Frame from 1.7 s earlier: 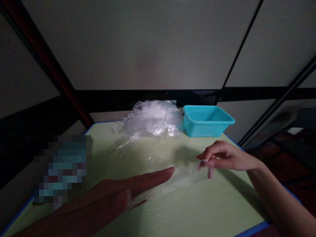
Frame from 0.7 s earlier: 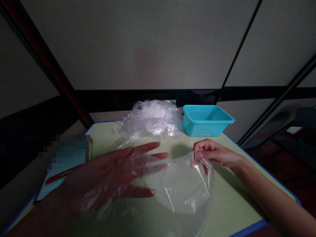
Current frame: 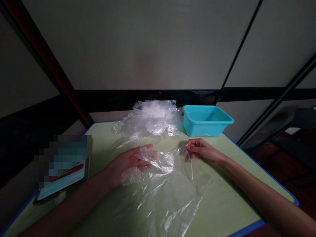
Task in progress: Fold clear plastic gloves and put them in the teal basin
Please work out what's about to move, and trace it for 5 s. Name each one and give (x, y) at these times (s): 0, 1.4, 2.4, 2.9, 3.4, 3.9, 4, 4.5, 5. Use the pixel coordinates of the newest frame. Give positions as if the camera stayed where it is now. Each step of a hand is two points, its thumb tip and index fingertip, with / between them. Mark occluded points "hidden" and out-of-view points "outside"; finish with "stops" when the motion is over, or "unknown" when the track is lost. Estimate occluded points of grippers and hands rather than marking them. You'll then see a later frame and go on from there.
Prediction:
clear plastic glove: (163, 188) (159, 179) stops
left hand: (144, 147)/(152, 145) (148, 164)/(150, 151) (165, 223)/(178, 201) (158, 212)/(170, 189) (173, 214)/(169, 188) (171, 224)/(168, 189) (170, 228)/(169, 191) (166, 234)/(171, 198) outside/(170, 211)
right hand: (185, 147)/(187, 151) (199, 158)/(185, 149) (208, 168)/(192, 168) (207, 169)/(193, 168) (205, 169)/(194, 171) (203, 168)/(196, 172) (203, 169)/(197, 173) (201, 167)/(201, 174) (200, 168)/(204, 176)

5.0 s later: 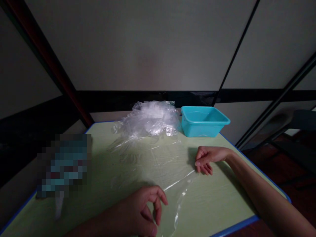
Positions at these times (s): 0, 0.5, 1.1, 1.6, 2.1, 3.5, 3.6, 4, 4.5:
left hand: outside/(166, 208) (158, 212)/(173, 188) (166, 235)/(187, 215) outside (151, 184)/(151, 161) (145, 182)/(139, 158) (141, 175)/(134, 152) (148, 156)/(148, 144) (149, 157)/(147, 145)
right hand: (195, 166)/(200, 175) (180, 149)/(176, 149) (167, 175)/(160, 156) (172, 173)/(167, 153) (165, 170)/(161, 151) (168, 159)/(169, 145) (169, 157)/(170, 144) (149, 163)/(149, 148) (163, 161)/(160, 147)

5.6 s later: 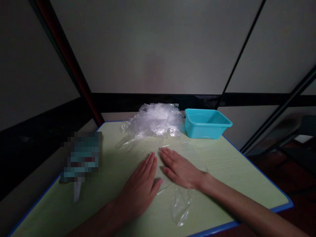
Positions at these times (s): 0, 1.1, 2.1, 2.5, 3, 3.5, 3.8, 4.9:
left hand: (160, 181)/(158, 160) (191, 231)/(196, 186) (182, 226)/(196, 211) (182, 224)/(196, 211) (181, 231)/(196, 215) (182, 233)/(198, 215) outside/(200, 235) outside/(203, 232)
right hand: (164, 170)/(160, 153) (185, 162)/(182, 148) (196, 153)/(192, 141) (179, 170)/(176, 151) (193, 159)/(194, 145) (198, 155)/(203, 143) (202, 152)/(199, 142) (199, 153)/(200, 142)

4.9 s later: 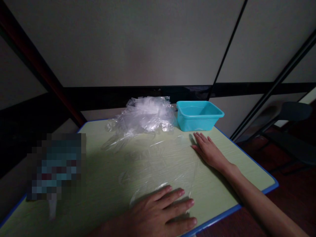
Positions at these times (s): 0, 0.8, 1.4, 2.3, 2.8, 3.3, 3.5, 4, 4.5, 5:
left hand: outside/(201, 228) (152, 178)/(151, 155) (167, 221)/(178, 182) outside/(172, 207) (158, 225)/(159, 230) (155, 204)/(161, 214) (150, 197)/(157, 200) (156, 211)/(159, 222) (148, 176)/(151, 183) (147, 168)/(150, 174)
right hand: (193, 146)/(193, 135) (185, 155)/(181, 140) (175, 156)/(165, 147) (190, 146)/(185, 140) (194, 143)/(190, 140) (194, 144)/(190, 142) (193, 145)/(189, 143) (194, 144)/(190, 144) (186, 159)/(183, 157) (184, 168)/(179, 159)

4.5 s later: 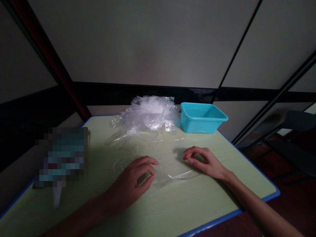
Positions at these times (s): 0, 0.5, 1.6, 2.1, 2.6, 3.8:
left hand: (150, 174)/(152, 181) (149, 165)/(151, 172) (148, 163)/(151, 155) (151, 170)/(157, 158) (153, 185)/(161, 163) (156, 186)/(162, 162)
right hand: (188, 160)/(185, 157) (185, 169)/(181, 159) (187, 165)/(181, 155) (191, 153)/(185, 147) (155, 191)/(155, 164) (193, 179)/(194, 156)

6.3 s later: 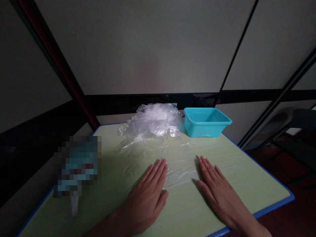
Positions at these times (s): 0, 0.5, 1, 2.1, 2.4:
right hand: (197, 183)/(198, 160) (173, 198)/(171, 172) (200, 183)/(201, 160) (194, 187)/(194, 164) (191, 190)/(193, 164)

